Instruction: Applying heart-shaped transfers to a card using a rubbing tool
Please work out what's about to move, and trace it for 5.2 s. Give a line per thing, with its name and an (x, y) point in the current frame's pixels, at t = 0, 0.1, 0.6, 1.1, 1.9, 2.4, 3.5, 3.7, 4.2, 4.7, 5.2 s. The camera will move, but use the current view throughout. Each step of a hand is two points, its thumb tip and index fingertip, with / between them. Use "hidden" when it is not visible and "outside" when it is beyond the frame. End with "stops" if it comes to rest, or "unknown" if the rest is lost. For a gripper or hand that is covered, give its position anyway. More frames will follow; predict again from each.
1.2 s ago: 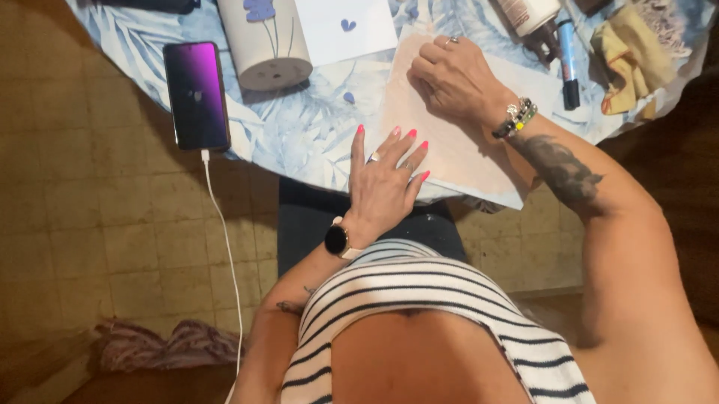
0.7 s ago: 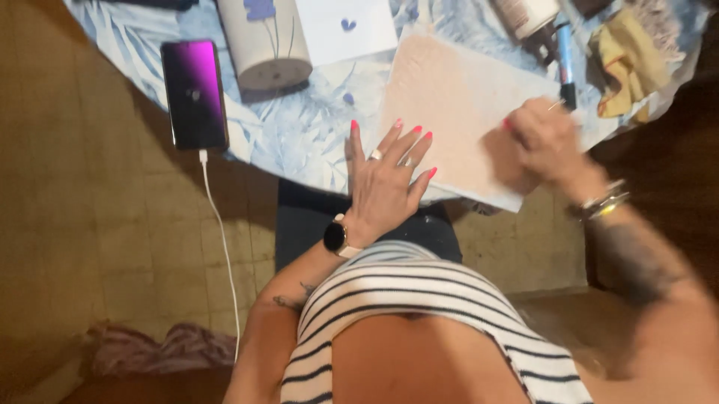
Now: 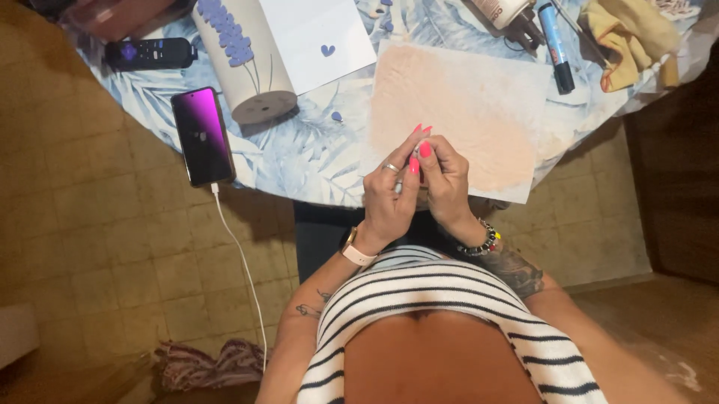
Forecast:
small purple petal cutout: (417, 151) (417, 152) (412, 153) (413, 156) (409, 147) (403, 135) hidden hidden (323, 19) (314, 24) (313, 26)
left hand: (417, 162)/(424, 131) (416, 164)/(422, 131) (412, 164)/(418, 136) (411, 168)/(420, 145) (404, 160)/(408, 143) (396, 143)/(407, 132) (343, 134)/(345, 112) (345, 130)/(346, 110) (348, 127)/(349, 110) (345, 125)/(347, 110) (341, 126)/(344, 110)
right hand: (423, 146)/(413, 163) (423, 147)/(412, 163) (423, 150)/(409, 169) (424, 157)/(408, 173) (414, 149)/(414, 145) (411, 135)/(412, 132) (327, 20)/(327, 13) (322, 21)/(322, 12) (328, 20)/(324, 10) (318, 25)/(315, 19) (317, 18)/(313, 17)

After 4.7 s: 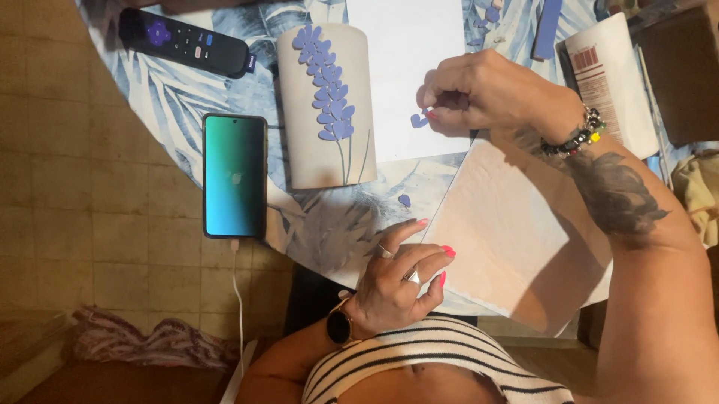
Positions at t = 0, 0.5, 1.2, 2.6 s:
right hand: (430, 115)/(427, 106) (435, 110)/(427, 103) (432, 112)/(425, 110) (428, 135)/(438, 103)

